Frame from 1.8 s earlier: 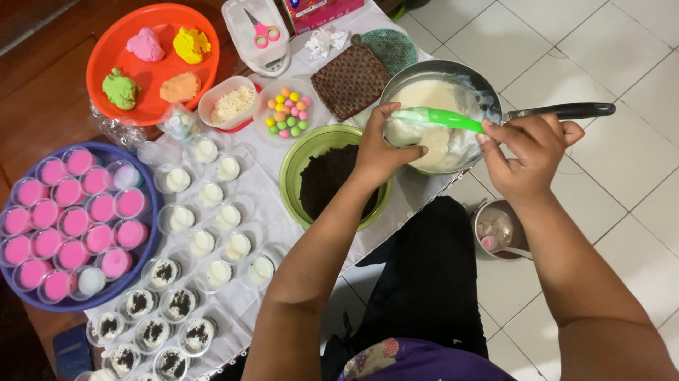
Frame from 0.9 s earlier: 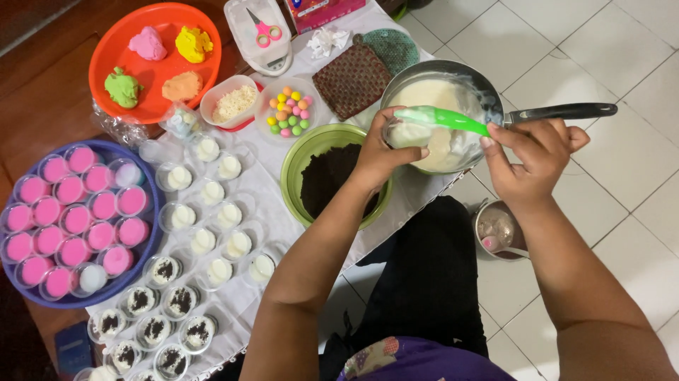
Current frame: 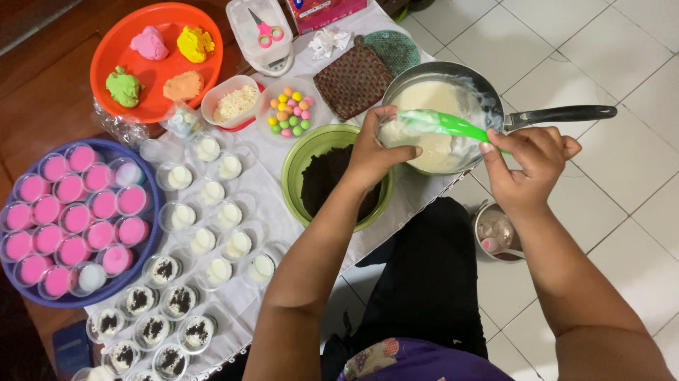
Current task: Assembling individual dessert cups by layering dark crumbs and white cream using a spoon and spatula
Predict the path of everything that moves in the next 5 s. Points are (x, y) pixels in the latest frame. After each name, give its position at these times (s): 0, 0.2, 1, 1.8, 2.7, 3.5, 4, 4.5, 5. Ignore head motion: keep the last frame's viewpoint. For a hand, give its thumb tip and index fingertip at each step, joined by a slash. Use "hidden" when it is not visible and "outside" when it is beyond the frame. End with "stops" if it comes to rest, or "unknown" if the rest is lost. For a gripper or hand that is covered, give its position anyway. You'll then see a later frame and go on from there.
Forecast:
green spatula: (454, 125) (455, 125) (459, 138) (442, 139) stops
metal spoon: hidden hidden hidden (334, 165) (302, 173) (342, 180) (321, 171) (310, 175) (352, 148)
clear plastic dessert cup: (399, 132) (410, 138) (356, 174) (263, 244) (282, 199) (269, 209) (289, 205) (283, 205) (220, 275)
left hand: (414, 153)/(396, 112) (423, 164)/(405, 118) (374, 196)/(346, 155) (289, 253)/(247, 227) (306, 209)/(270, 180) (292, 218)/(256, 193) (312, 217)/(278, 189) (307, 214)/(270, 187) (242, 282)/(202, 265)
right hand: (482, 139)/(487, 136) (483, 138)/(487, 136) (489, 150)/(484, 145) (334, 150)/(355, 153) (330, 167)/(322, 167) (358, 170)/(357, 173) (348, 168)/(343, 166) (336, 172)/(329, 171) (377, 147)/(373, 148)

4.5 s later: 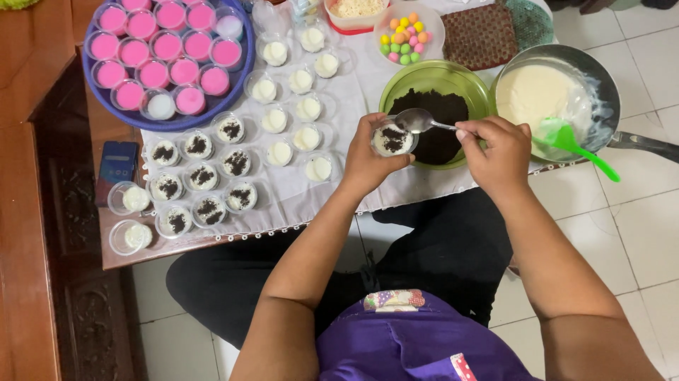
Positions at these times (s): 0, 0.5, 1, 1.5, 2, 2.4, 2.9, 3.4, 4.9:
metal spoon: (433, 124) (471, 119) (468, 119) (451, 110) (441, 129) (459, 115) (460, 107) (444, 129) (433, 131)
clear plastic dessert cup: (394, 140) (291, 178) (282, 189) stops
clear plastic dessert cup: (279, 152) (279, 152) (279, 152) (279, 144) (278, 125) (399, 123) (423, 117) (427, 121) (414, 125)
left hand: (411, 159)/(384, 118) (305, 195)/(279, 161) (296, 194)/(265, 166) (290, 156)/(270, 139) (299, 141)/(263, 109) (412, 150)/(395, 96) (437, 143)/(420, 94) (439, 151)/(420, 94) (426, 138)/(396, 106)
right hand: (462, 132)/(457, 128) (493, 130)/(488, 129) (488, 133)/(486, 131) (475, 116)/(469, 116) (464, 137)/(463, 134) (496, 126)/(494, 120) (500, 110)/(492, 112) (479, 134)/(476, 128) (468, 140)/(467, 133)

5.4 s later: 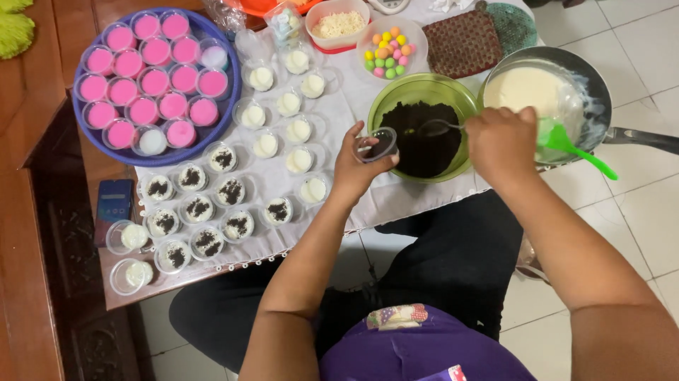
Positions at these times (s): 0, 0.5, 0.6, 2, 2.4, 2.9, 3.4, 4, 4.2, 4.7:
green spatula: (569, 146) (558, 137) (558, 134) (534, 134) (580, 121) (587, 110) (576, 109) (568, 112) (571, 111) (577, 112)
metal spoon: (448, 126) (468, 136) stops
clear plastic dessert cup: (376, 145) (387, 156) (390, 160) (429, 165) (484, 118) (527, 106) (521, 106) (519, 105) (516, 106) (512, 110)
left hand: (392, 162)/(362, 123) (401, 182)/(388, 133) (403, 187)/(391, 136) (440, 194)/(427, 142) (496, 147)/(481, 91) (534, 137)/(527, 79) (533, 136)/(522, 86) (531, 134)/(518, 82) (526, 136)/(518, 83) (529, 137)/(514, 89)
right hand: (475, 128)/(474, 136) (537, 133)/(547, 122) (570, 141)/(589, 133) (569, 139)/(568, 142) (615, 145)/(609, 141) (617, 134)/(628, 124) (612, 130)/(625, 122) (605, 133)/(616, 127) (608, 136)/(620, 131) (613, 138)/(622, 135)

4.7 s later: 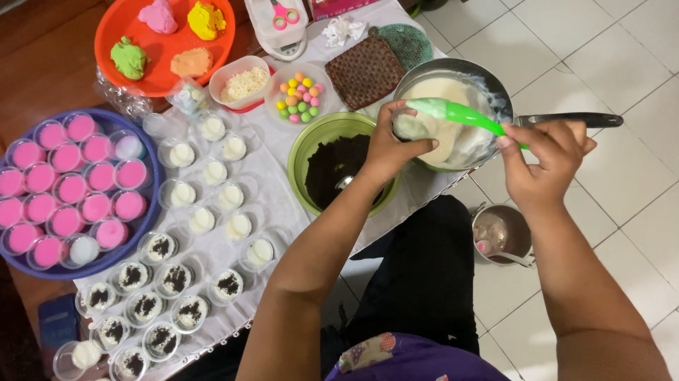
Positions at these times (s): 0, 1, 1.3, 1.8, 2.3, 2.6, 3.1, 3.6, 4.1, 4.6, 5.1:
green spatula: (464, 114) (461, 136) (497, 105) (454, 117) (460, 121) (468, 121) (486, 109) (486, 148) (478, 135) stops
metal spoon: (346, 181) (346, 181) (346, 181) (346, 181) (346, 181) (346, 181) (346, 181) (346, 181) (338, 179) (279, 206) (200, 270)
clear plastic dessert cup: (411, 125) (392, 118) (413, 123) (418, 121) (414, 123) (416, 123) (415, 132) (307, 211) (255, 224) (271, 219) (261, 222)
left hand: (432, 146)/(407, 105) (411, 138)/(376, 100) (426, 148)/(400, 104) (438, 143)/(406, 103) (435, 148)/(405, 102) (436, 149)/(407, 102) (434, 144)/(408, 117) (345, 219)/(303, 184) (305, 218)/(256, 193) (319, 216)/(277, 186) (316, 211)/(273, 179)
right hand: (496, 134)/(502, 130) (493, 145)/(495, 145) (538, 131)/(532, 130) (490, 137)/(494, 135) (494, 143)/(500, 138) (499, 146)/(507, 141) (512, 142)/(516, 134) (435, 148)/(437, 139) (380, 155)/(379, 156) (369, 161)/(366, 157) (348, 179)/(339, 178)

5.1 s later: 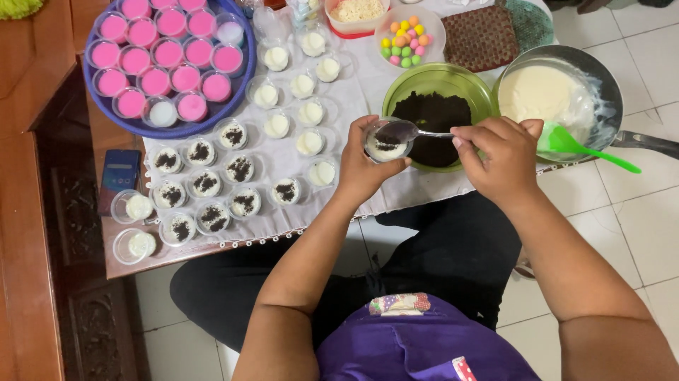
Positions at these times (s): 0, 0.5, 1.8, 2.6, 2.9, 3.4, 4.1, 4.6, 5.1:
metal spoon: (418, 132) (423, 124) (427, 130) (429, 135) (448, 136) (481, 117) (473, 128) (473, 125) (468, 134)
clear plastic dessert cup: (387, 142) (392, 145) (259, 153) (275, 164) stops
clear plastic dessert cup: (277, 125) (277, 125) (277, 125) (267, 116) (314, 122) (413, 129) (432, 132) (430, 133) (422, 136)
left hand: (410, 161)/(377, 117) (417, 165)/(383, 119) (285, 162)/(250, 141) (283, 128)/(249, 106) (328, 141)/(296, 106) (420, 153)/(407, 109) (445, 161)/(430, 109) (427, 154)/(422, 106) (433, 149)/(410, 120)
right hand: (461, 138)/(454, 134) (469, 132)/(458, 127) (481, 138)/(479, 138) (450, 136)/(447, 135) (466, 143)/(465, 142) (500, 125)/(501, 124) (485, 139)/(485, 135) (485, 138)/(483, 136) (474, 147)/(473, 144)

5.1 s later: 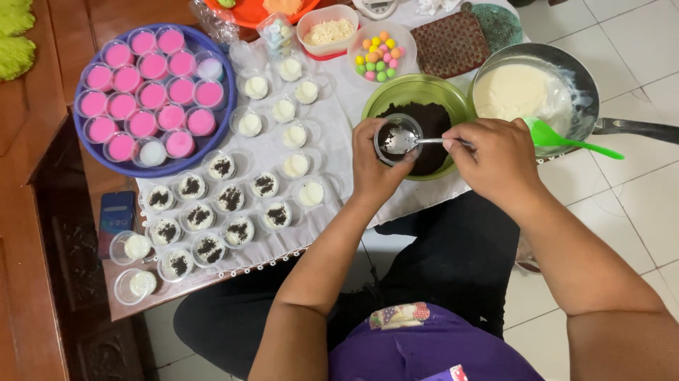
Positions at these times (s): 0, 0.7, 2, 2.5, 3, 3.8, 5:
green spatula: (562, 141) (562, 141) (562, 141) (532, 135) (550, 128) (543, 113) (559, 99)
metal spoon: (420, 141) (422, 143) (459, 126) (494, 106) (494, 106) (494, 106) hidden
clear plastic dessert cup: (398, 140) (398, 144) (361, 146) (361, 155) (366, 157) (423, 132) (512, 98)
left hand: (412, 151)/(385, 125) (409, 162)/(370, 118) (384, 158)/(337, 125) (380, 173)/(356, 127) (384, 180)/(367, 135) (434, 152)/(415, 104) (521, 124)/(516, 70)
right hand: (451, 144)/(450, 142) (452, 145)/(452, 141) (482, 131)/(481, 129) (568, 140)/(571, 146) (580, 133)/(580, 137) (575, 128)/(572, 126) (599, 110)/(607, 104)

